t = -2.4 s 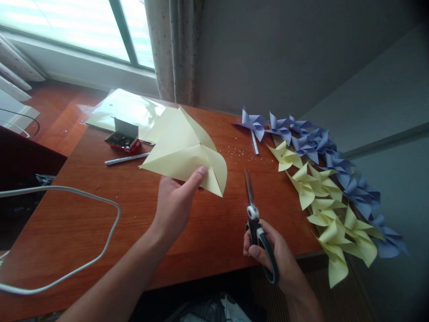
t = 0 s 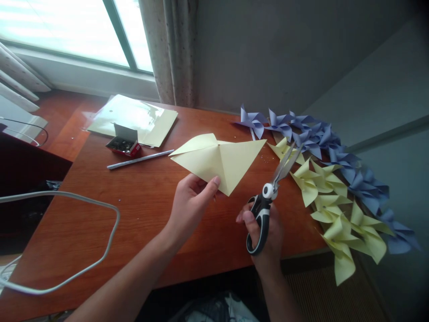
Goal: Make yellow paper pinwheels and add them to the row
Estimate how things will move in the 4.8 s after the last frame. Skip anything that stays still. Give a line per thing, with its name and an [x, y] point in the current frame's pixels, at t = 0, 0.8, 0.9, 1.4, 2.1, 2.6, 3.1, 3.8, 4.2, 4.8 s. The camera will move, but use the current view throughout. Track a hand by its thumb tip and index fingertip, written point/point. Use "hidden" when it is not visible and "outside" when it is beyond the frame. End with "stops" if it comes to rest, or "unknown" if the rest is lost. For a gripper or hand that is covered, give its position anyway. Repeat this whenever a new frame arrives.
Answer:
scissors with black and white handles: [267, 199] [239, 227] [238, 226] [238, 223] stops
right hand: [245, 209]/[250, 211] [236, 245]/[235, 240] [235, 244]/[234, 238] [235, 240]/[232, 235] [234, 240]/[231, 234] [234, 241]/[231, 233] [234, 239]/[230, 233] [234, 238]/[233, 237] stops

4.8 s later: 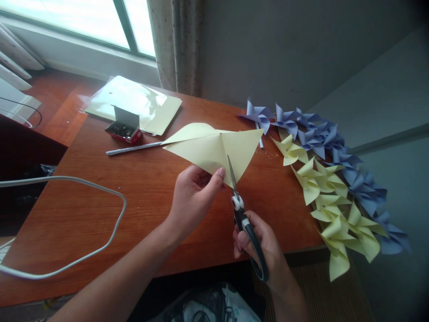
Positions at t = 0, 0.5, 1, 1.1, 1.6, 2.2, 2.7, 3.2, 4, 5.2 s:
yellow creased paper square: [217, 149] [215, 150] [214, 149] [214, 149] [215, 155] [219, 158] stops
left hand: [228, 171]/[225, 177] [228, 171]/[225, 176] [227, 171]/[225, 176] [227, 171]/[225, 177] [219, 167]/[218, 174] [229, 172]/[227, 171] [232, 176]/[231, 176] stops
right hand: [237, 234]/[237, 232] [236, 234]/[238, 234] [234, 233]/[239, 235] [234, 233]/[240, 235] [227, 236]/[238, 234] [237, 234]/[235, 232] [236, 230]/[235, 227] [234, 226]/[234, 225] stops

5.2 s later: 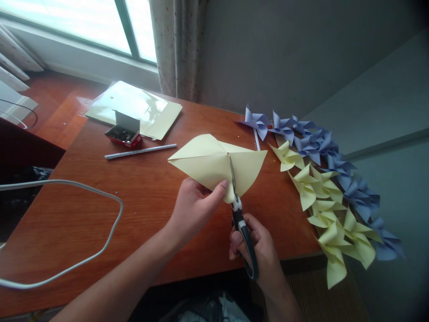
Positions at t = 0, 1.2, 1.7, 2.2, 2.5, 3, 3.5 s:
left hand: [232, 181]/[233, 182] [231, 181]/[232, 180] [221, 173]/[221, 166] [224, 174]/[224, 170] stops
right hand: [229, 232]/[234, 235] [229, 235]/[233, 236] [221, 244]/[232, 239] [231, 243]/[230, 239] [233, 242]/[231, 239] [231, 239]/[229, 238] [230, 237]/[228, 238]

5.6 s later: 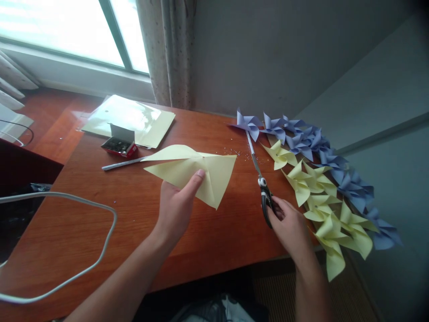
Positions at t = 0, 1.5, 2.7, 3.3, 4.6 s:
yellow creased paper square: [196, 170] [217, 174] [211, 202] [212, 216] [211, 219]
scissors with black and white handles: [264, 190] [258, 183] stops
left hand: [204, 171]/[203, 163] [222, 182]/[220, 171] [211, 174]/[210, 172] [220, 187]/[223, 187] [226, 184]/[225, 191]
right hand: [265, 206]/[265, 199] [256, 177]/[237, 175] [232, 194]/[228, 190] [228, 180]/[225, 175] [229, 184]/[225, 182]

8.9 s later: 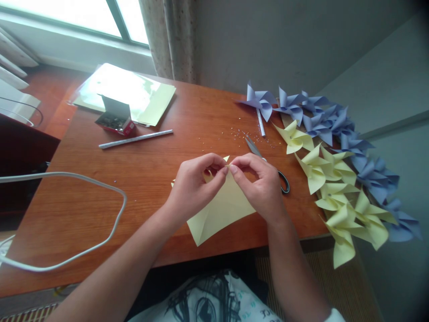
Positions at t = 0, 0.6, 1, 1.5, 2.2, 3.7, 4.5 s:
right hand: [232, 167]/[230, 171] [232, 169]/[227, 172] [233, 168]/[227, 170] [233, 168]/[227, 169] [232, 167]/[226, 166] [233, 166]/[232, 171] [269, 181]/[271, 168]

